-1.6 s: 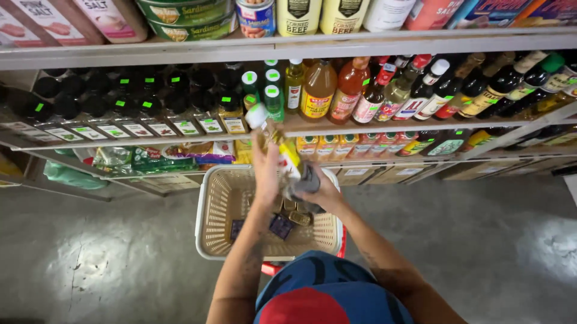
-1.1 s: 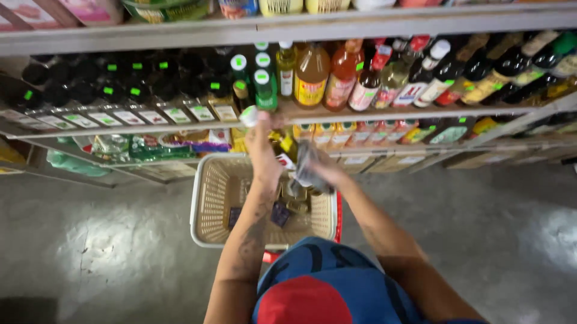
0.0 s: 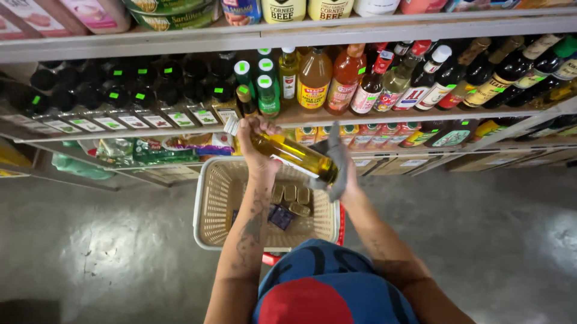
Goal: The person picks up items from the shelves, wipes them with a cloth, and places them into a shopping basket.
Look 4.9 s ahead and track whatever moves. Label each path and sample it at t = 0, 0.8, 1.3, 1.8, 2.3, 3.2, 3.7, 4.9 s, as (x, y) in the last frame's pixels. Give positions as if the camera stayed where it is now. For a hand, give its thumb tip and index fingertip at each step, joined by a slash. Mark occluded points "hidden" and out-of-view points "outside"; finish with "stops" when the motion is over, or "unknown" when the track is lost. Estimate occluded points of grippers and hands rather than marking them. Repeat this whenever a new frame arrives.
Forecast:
slim olive oil bottle with white cap: (287, 152) (285, 143) (309, 132) (305, 160) (308, 157) (304, 172) (310, 168) (287, 94)
gray cloth: (334, 165) (308, 185) (304, 145) (305, 125) (307, 120) (310, 137) (308, 137) (290, 90)
left hand: (243, 118)/(256, 130) (269, 114)/(277, 110) (311, 158)/(293, 140) (284, 133)/(309, 149) (295, 136)/(307, 130) (298, 144)/(310, 162) (310, 157)/(315, 157) (295, 117)/(289, 110)
right hand: (340, 140)/(322, 144) (302, 177)/(301, 155) (307, 137)/(331, 99) (301, 116)/(311, 106) (303, 123)/(317, 98) (315, 114)/(309, 117) (312, 128)/(315, 107) (279, 76)/(293, 62)

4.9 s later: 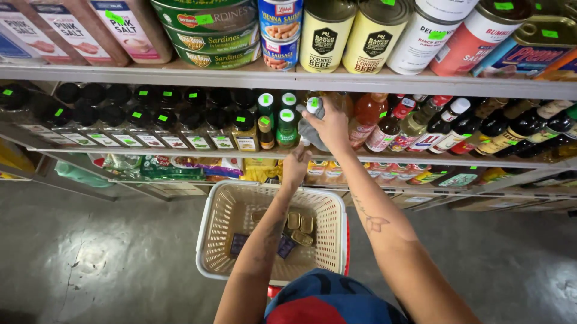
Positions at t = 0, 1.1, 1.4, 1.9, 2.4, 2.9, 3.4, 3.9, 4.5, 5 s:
gray cloth: (311, 129) (315, 176) (334, 152) (334, 124) (335, 127) (345, 169) (341, 182) (323, 248) (325, 269) (323, 282)
apple cider vinegar bottle with yellow label: (335, 104) (335, 104) (335, 104) (331, 118) (333, 118) (337, 138) (338, 151) (305, 214) (288, 246) (304, 248)
left hand: (312, 152)/(306, 144) (310, 150)/(303, 143) (312, 147)/(306, 143) (312, 139)/(301, 141) (311, 138)/(301, 139) (315, 145)/(325, 148) (319, 161)/(327, 161) (285, 207)/(308, 222) (288, 233)/(297, 252) (313, 250)/(312, 263)
right hand: (302, 115)/(316, 101) (309, 168)/(312, 140) (327, 132)/(335, 139) (336, 105)/(347, 87) (336, 115)/(348, 93) (336, 145)/(347, 133) (335, 166)/(343, 156) (316, 230)/(321, 216) (305, 262)/(302, 251) (319, 259)/(316, 256)

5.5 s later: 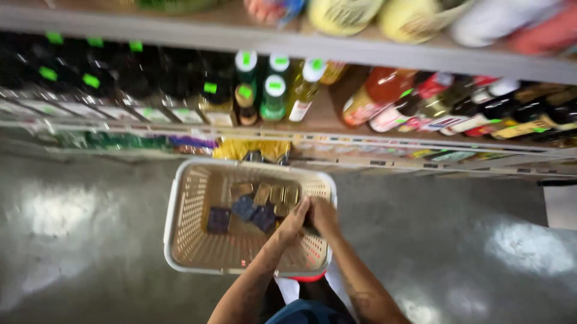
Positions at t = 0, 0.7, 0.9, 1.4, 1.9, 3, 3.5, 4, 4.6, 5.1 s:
gray cloth: (310, 225) (322, 73) (323, 75) (325, 75) (324, 90) (314, 147) (312, 174) (330, 181) (326, 204) (349, 298)
apple cider vinegar bottle with yellow label: (332, 72) hidden hidden hidden hidden (331, 92) (327, 106) (335, 110) (332, 127) (324, 195)
left hand: (312, 195)/(315, 200) (328, 86)/(337, 89) (320, 85)/(330, 87) (316, 83)/(325, 82) (298, 95)/(321, 89) (303, 103)/(294, 113) (298, 106)/(285, 113) (299, 109)/(295, 117) (301, 104)/(297, 115) (297, 130)/(295, 132)
right hand: (307, 201)/(307, 205) (323, 29)/(333, 21) (324, 31)/(334, 24) (333, 48)/(341, 42) (333, 64)/(346, 52) (319, 127)/(331, 116) (315, 157)/(329, 146) (327, 139)/(330, 161) (321, 169)/(316, 170) (332, 253)/(334, 255)

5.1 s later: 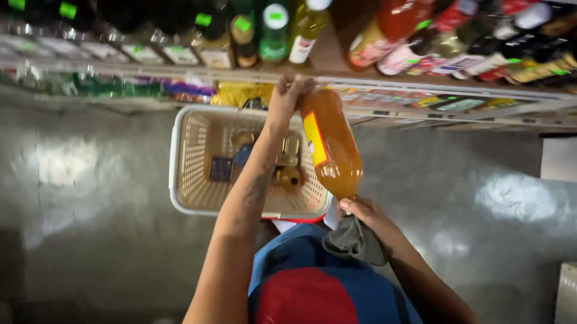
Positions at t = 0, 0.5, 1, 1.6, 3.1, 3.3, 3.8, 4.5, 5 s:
gray cloth: (354, 240) (302, 209) (282, 196) (275, 186) (306, 57) stops
apple cider vinegar bottle with yellow label: (330, 144) (274, 173) (263, 173) (259, 163) (264, 153) stops
left hand: (302, 74)/(299, 77) (275, 166)/(261, 163) (273, 177)/(268, 181) (271, 167)/(269, 168) outside outside outside outside outside
right hand: (339, 199)/(340, 202) (282, 189)/(289, 196) (275, 176)/(281, 180) (271, 156)/(273, 157) (305, 19)/outside (302, 18)/outside (300, 15)/outside (306, 26)/(300, 2) (300, 20)/outside

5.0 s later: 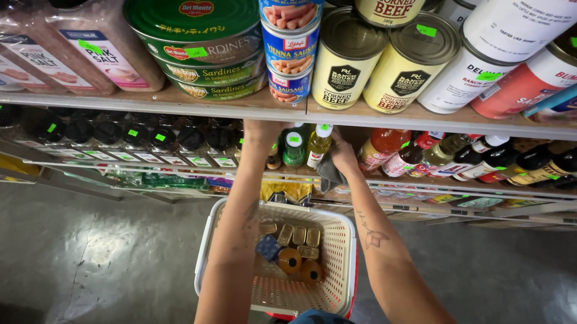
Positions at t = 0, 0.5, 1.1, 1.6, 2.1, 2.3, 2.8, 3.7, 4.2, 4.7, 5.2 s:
gray cloth: (329, 174) (330, 174) (327, 174) (338, 191) (344, 155) (346, 152) (341, 180) (332, 234) (309, 264) (301, 274) (335, 267)
apple cider vinegar bottle with yellow label: (289, 261) (289, 261) (289, 261) (289, 261) (289, 261) (289, 261) (289, 261) (289, 261) (289, 261) (285, 262) (303, 263)
left hand: (298, 123)/(281, 112) (304, 127)/(287, 114) (301, 115)/(289, 112) (316, 176)/(307, 169) (341, 191)/(336, 174) (355, 171)/(337, 161) (339, 148)/(357, 154) (321, 243)/(318, 230) (283, 272)/(279, 272) (276, 284)/(271, 274) (312, 294)/(296, 245)
right hand: (326, 147)/(324, 132) (331, 149)/(322, 131) (328, 150)/(321, 133) (341, 170)/(351, 156) (345, 177)/(339, 162) (341, 164)/(337, 149) (332, 143)/(331, 139) (331, 234)/(339, 226) (299, 266)/(297, 255) (292, 268)/(294, 256) (321, 248)/(327, 230)

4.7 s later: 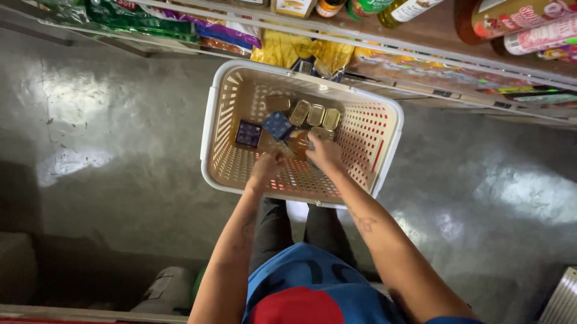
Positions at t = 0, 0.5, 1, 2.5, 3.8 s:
gray cloth: (316, 158) (422, 171) (453, 207) (412, 204) (461, 219)
apple cider vinegar bottle with yellow label: (298, 144) (358, 157) (417, 90) (470, 122) (384, 90)
left hand: (284, 165)/(278, 155) (355, 192)/(339, 130) (386, 145)/(366, 106) (423, 161)/(425, 81) (337, 105)/(368, 86)
right hand: (306, 151)/(310, 138) (410, 143)/(425, 116) (399, 220)/(417, 208) (498, 162)/(451, 130) (465, 217)/(493, 184)

